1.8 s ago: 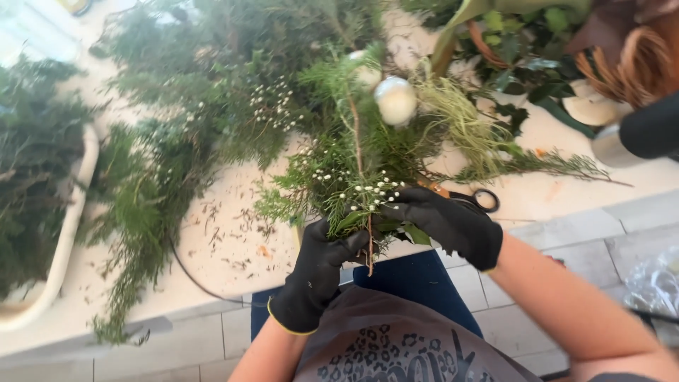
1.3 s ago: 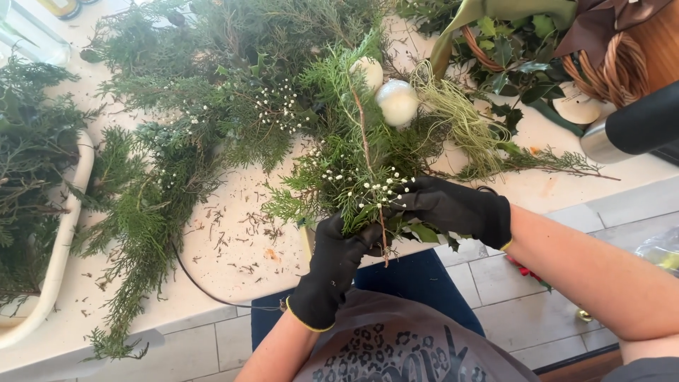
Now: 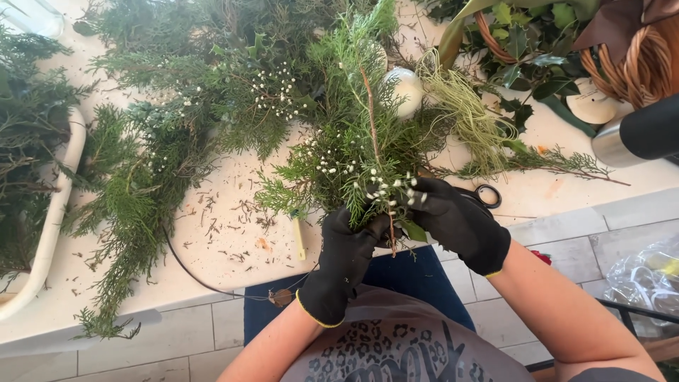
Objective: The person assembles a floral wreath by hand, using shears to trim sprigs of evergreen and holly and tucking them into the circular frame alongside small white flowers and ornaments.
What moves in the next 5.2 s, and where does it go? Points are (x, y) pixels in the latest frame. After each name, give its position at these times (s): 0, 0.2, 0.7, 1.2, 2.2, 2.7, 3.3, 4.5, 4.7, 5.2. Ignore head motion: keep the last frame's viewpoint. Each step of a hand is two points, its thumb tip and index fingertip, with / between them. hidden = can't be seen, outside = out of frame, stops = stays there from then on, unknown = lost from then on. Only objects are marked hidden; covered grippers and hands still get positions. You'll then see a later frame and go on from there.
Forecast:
bunch of evergreen sprigs with small white flowers: (377, 159) (378, 159) (370, 153) (375, 154) (390, 146) (393, 142) (374, 136) (396, 159) (376, 160) (334, 151)
left hand: (380, 215)/(376, 200) (386, 216)/(380, 199) (386, 215)/(381, 195) (388, 217)/(384, 196) (387, 215)/(386, 197) (387, 206)/(386, 207) (380, 202)/(377, 201) (372, 248)/(375, 232) (371, 247)/(369, 219) (342, 246)/(346, 221)
right hand: (403, 205)/(392, 185) (398, 198)/(398, 181) (399, 200)/(404, 189) (400, 201)/(413, 198) (401, 193)/(417, 193) (395, 205)/(402, 203) (468, 220)/(469, 227) (382, 149)/(396, 155) (362, 153)/(385, 155) (419, 149)/(426, 129)

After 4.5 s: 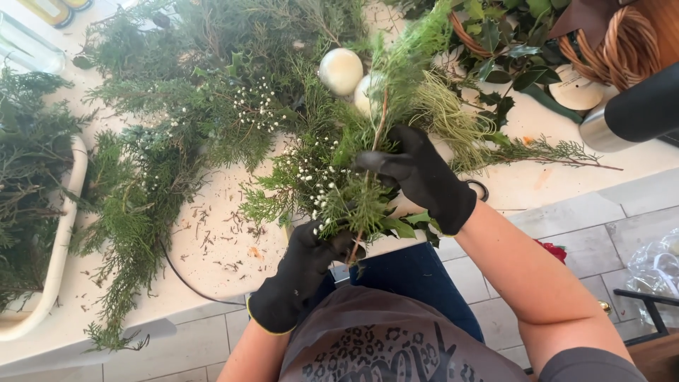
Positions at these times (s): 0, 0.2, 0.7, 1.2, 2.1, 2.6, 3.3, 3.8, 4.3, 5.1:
bunch of evergreen sprigs with small white flowers: (369, 159) (350, 162) (316, 155) (316, 154) (337, 148) (342, 142) (363, 139) (359, 143) (342, 135) (328, 128)
bright green thuja sprig: hidden hidden (382, 142) (388, 128) (406, 112) (425, 127) (411, 118) (391, 118) hidden hidden
left hand: (356, 248)/(359, 232) (353, 247)/(352, 220) (331, 248)/(332, 224) (323, 248)/(333, 219) (380, 230)/(373, 204) (368, 197)/(367, 197) (360, 201)/(372, 216) (379, 213)/(372, 200) (358, 190)/(366, 205) (339, 203)/(360, 214)
right hand: (350, 151)/(367, 155) (330, 156)/(356, 156) (396, 148)/(402, 127) (404, 146)/(414, 138) (361, 168)/(384, 167) (394, 163)/(379, 168) (386, 162)/(401, 137) (363, 157)/(401, 111) (376, 172)/(391, 133) (367, 196)/(370, 190)

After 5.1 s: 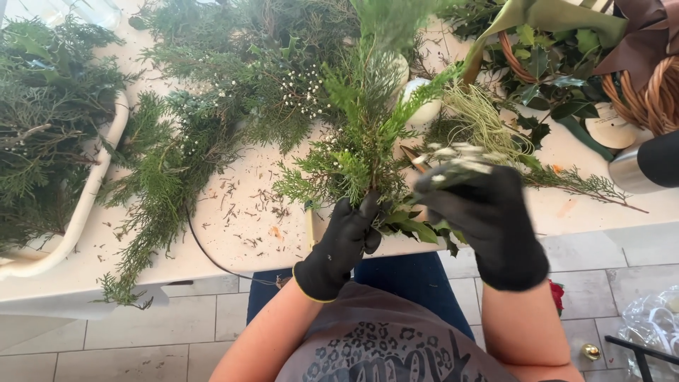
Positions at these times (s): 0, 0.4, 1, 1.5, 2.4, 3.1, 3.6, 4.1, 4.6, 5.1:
bunch of evergreen sprigs with small white flowers: (371, 127) (385, 133) (389, 133) (361, 134) (369, 147) (384, 157) (361, 148) (398, 186) (407, 196) (399, 183)
holly sprig: (416, 226) (416, 226) (416, 226) (416, 226) (415, 216) (435, 222) (529, 208) (498, 194) (458, 175) (440, 161)
left hand: (370, 201)/(387, 215) (366, 203)/(384, 228) (363, 198)/(377, 231) (347, 200)/(356, 226) (334, 210)/(335, 243) (326, 223)/(339, 223) (327, 207)/(340, 208) (362, 239)/(361, 232) (360, 253)/(360, 247) (352, 239)/(355, 261)
right hand: (415, 194)/(418, 189) (378, 183)/(403, 196) (363, 197)/(386, 189) (419, 196)/(421, 172) (442, 235)/(434, 213) (474, 231)/(461, 215) (599, 206)/(580, 194) unknown

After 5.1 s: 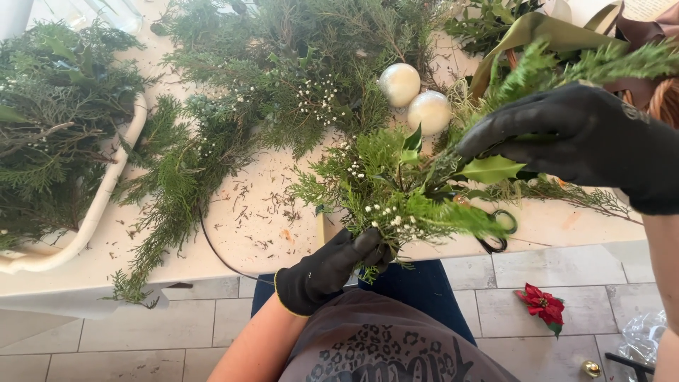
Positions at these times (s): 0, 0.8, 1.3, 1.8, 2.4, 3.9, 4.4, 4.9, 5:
bunch of evergreen sprigs with small white flowers: (419, 186) (405, 170) (330, 146) (298, 137) (277, 134) (251, 139) (281, 137) (291, 138) (295, 139)
holly sprig: (462, 164) (454, 157) (378, 100) (333, 90) (310, 84) (281, 82) (313, 82) (326, 88) (332, 89)
bundle of pale green raffia: (467, 106) (467, 106) (467, 106) (467, 106) (518, 103) (658, 90) (594, 91) (600, 102) (594, 100)
left hand: (370, 239)/(372, 260) (364, 230)/(380, 264) (315, 220)/(334, 248) (290, 204)/(307, 230) (271, 194)/(295, 223) (249, 199)/(275, 230) (274, 203)/(296, 229) (281, 205)/(302, 232) (286, 203)/(307, 234)
right hand: (501, 157)/(467, 148) (469, 149)/(449, 130) (505, 209)/(500, 200) (484, 222)/(472, 207) (557, 177)/(541, 159) outside (658, 103)/(663, 100) (618, 145)/(617, 143) (593, 151)/(593, 146)

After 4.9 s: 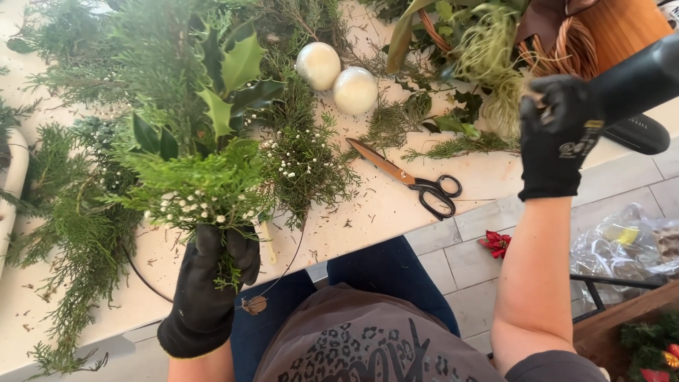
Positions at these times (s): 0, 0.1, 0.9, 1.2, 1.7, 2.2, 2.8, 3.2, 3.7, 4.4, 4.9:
bunch of evergreen sprigs with small white flowers: (196, 154) (201, 154) (222, 161) (246, 154) (267, 147) (371, 18) (365, 2) (331, 10) outside (271, 19) outside
holly sprig: (223, 90) (230, 90) (256, 96) (282, 89) (312, 92) hidden hidden hidden hidden hidden hidden
bundle of pale green raffia: (493, 62) (488, 60) (489, 63) (490, 60) (483, 45) (483, 39) (425, 43) (447, 46) (476, 66) (524, 59) (495, 60)
left hand: (203, 231)/(237, 253) (208, 227)/(243, 253) (233, 232)/(258, 258) (243, 230)/(271, 250) (285, 257)/(268, 235) (351, 114)/(385, 96) (397, 98)/(382, 52) (348, 90)/(361, 112) (289, 92)/(283, 105) (262, 100)/(286, 122) (388, 35)/(398, 97)
right hand: (528, 96)/(527, 93) (508, 105)/(508, 101) (571, 77)/(558, 78) (565, 74)/(563, 68) (473, 73)/(477, 89) outside/(552, 14) (413, 111)/(432, 66) (455, 64)/(471, 37) (526, 43)/(529, 29) (551, 58)/(537, 53) (508, 40)/(490, 51)

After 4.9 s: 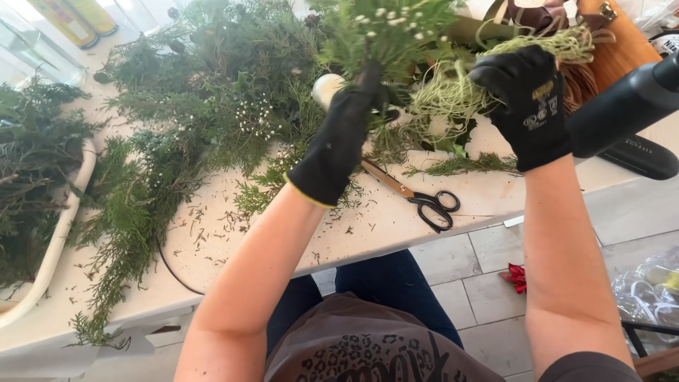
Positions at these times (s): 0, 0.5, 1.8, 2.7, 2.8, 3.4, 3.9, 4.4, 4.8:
bunch of evergreen sprigs with small white flowers: (390, 23) (313, 28) (349, 49) (348, 48) (346, 50) (348, 60) (355, 64) (352, 69) (339, 79)
bundle of pale green raffia: (467, 83) (472, 73) (477, 100) stops
black-handled shears with copper blades: (413, 196) (413, 196) (413, 193) (437, 172) (433, 166) (409, 145) (412, 142) (417, 150) (422, 179)
left hand: (369, 62)/(383, 111) (314, 48)/(340, 98) (374, 127)/(373, 97) (352, 130)/(349, 86) (360, 135)/(349, 89) (359, 159)/(355, 112) (354, 134)/(373, 139) (344, 132)/(360, 155) (324, 148)/(351, 154)
right hand: (491, 70)/(475, 79) (503, 69)/(504, 66) (432, 215)/(433, 192) (440, 200)/(425, 215) (430, 185)/(415, 201) (402, 159)/(388, 179) (406, 152)/(386, 178) (407, 167)/(412, 173) (430, 196)/(446, 193)

